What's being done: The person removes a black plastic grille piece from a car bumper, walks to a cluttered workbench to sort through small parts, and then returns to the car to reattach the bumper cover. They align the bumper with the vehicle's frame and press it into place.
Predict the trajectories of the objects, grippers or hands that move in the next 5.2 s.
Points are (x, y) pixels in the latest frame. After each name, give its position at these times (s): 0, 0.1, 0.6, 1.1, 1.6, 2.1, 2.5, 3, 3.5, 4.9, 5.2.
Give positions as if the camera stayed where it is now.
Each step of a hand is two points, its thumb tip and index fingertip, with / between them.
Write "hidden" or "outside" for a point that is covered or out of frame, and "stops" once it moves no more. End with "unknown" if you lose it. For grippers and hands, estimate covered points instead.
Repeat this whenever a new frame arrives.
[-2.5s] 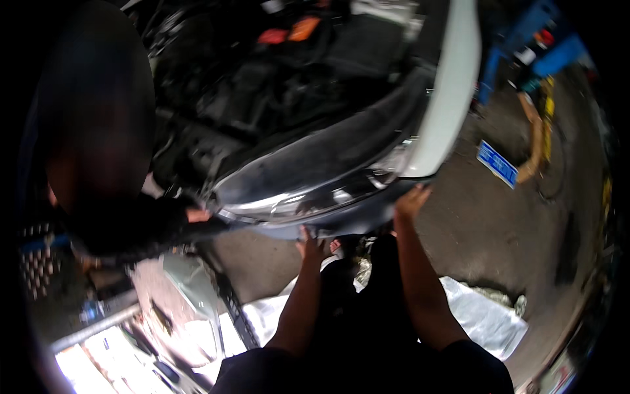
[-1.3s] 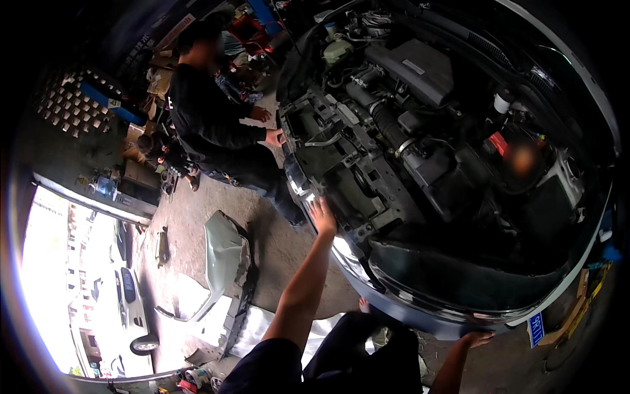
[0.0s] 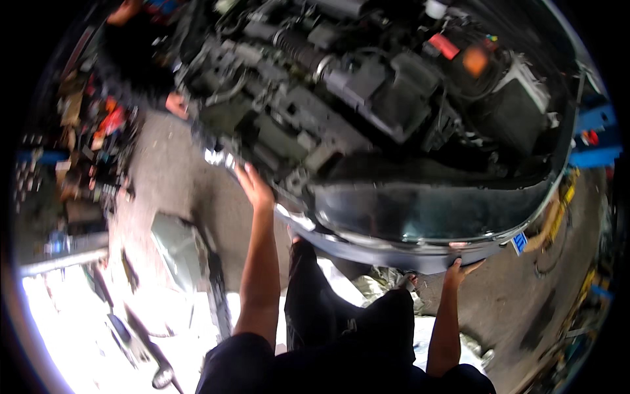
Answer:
gray front bumper cover with black lower trim: (384, 257) (399, 258) (409, 264) (395, 250) (408, 222) (400, 259) (401, 255) (439, 250) (455, 235) (433, 236) (431, 237)
left hand: (248, 167)/(239, 159) (256, 171)/(244, 163) (333, 229)/(300, 220) (333, 222)/(314, 213) unknown
right hand: (458, 257)/(484, 258) (459, 256)/(487, 253) (476, 257)/(499, 247) (477, 259)/(497, 249) (429, 263)/(452, 260) (423, 264)/(447, 266) (426, 268)/(450, 270) (443, 255)/(475, 255) (487, 229)/(495, 223) (476, 220)/(469, 216) (489, 216)/(478, 207)

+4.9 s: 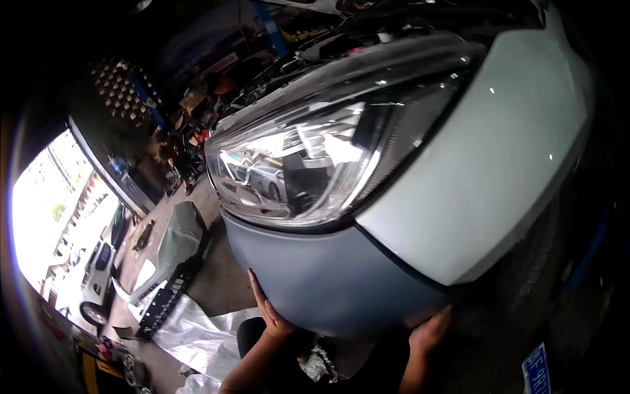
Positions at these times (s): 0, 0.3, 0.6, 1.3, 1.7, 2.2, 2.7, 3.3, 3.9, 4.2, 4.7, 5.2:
gray front bumper cover with black lower trim: (325, 281) (323, 283) (336, 279) (325, 281) (319, 286) (326, 279) (335, 271) (340, 269) (357, 265) (356, 262) (345, 281) (343, 309)
left hand: (265, 304)/(251, 277) (265, 311)/(245, 289) (316, 321)/(273, 290) (295, 317)/(267, 281) (288, 320)/(261, 283) (299, 316)/(272, 283) (301, 314)/(280, 283) (284, 312)/(274, 299) (353, 342)/(310, 319) (359, 347)/(313, 320) (359, 346)/(317, 327) (355, 346)/(315, 329)
right hand: (433, 308)/(426, 306) (462, 308)/(448, 295) (449, 312)/(452, 306) (419, 309)/(418, 318) (408, 323)/(407, 326) (439, 312)/(433, 314) (463, 303)/(467, 294) (478, 300)/(473, 279) (417, 324)/(418, 315) (393, 341)/(408, 316) (393, 338)/(401, 319) (390, 336)/(395, 318)

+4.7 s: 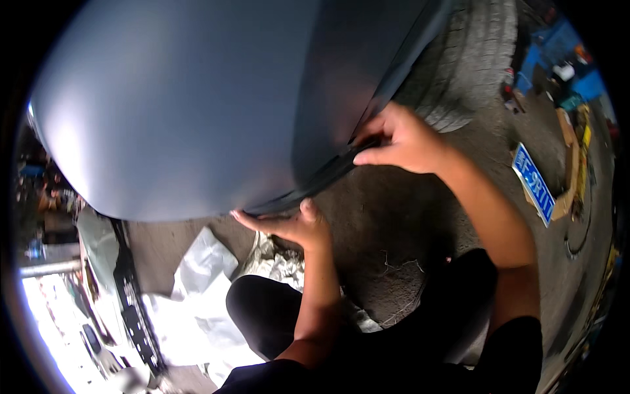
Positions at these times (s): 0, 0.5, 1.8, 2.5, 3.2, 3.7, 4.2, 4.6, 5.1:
gray front bumper cover with black lower trim: (226, 103) (241, 140) (251, 169) (251, 164) (249, 158) (248, 146) (233, 137) (237, 150) (238, 160)
left hand: (315, 198)/(234, 210) (306, 201)/(231, 214) (325, 171)/(228, 209) stops
right hand: (360, 158)/(353, 124) (354, 152)/(343, 119) (358, 131)/(340, 107) (355, 136)/(340, 120) (358, 135)/(346, 120) (359, 135)/(344, 114) (350, 141)/(341, 129) (351, 140)/(343, 129) (355, 139)/(343, 120)

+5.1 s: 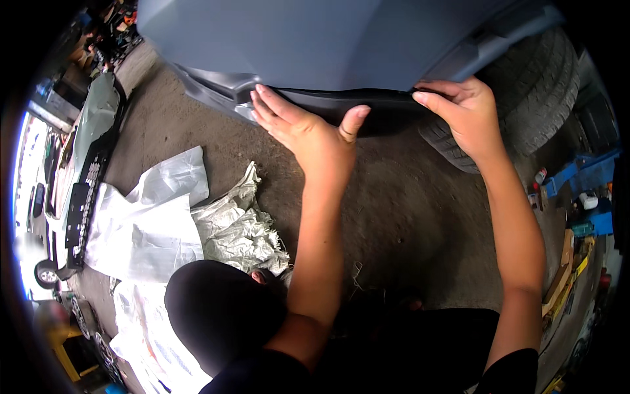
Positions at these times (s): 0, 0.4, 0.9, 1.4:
gray front bumper cover with black lower trim: (310, 44) (318, 44) (322, 31) (320, 19)

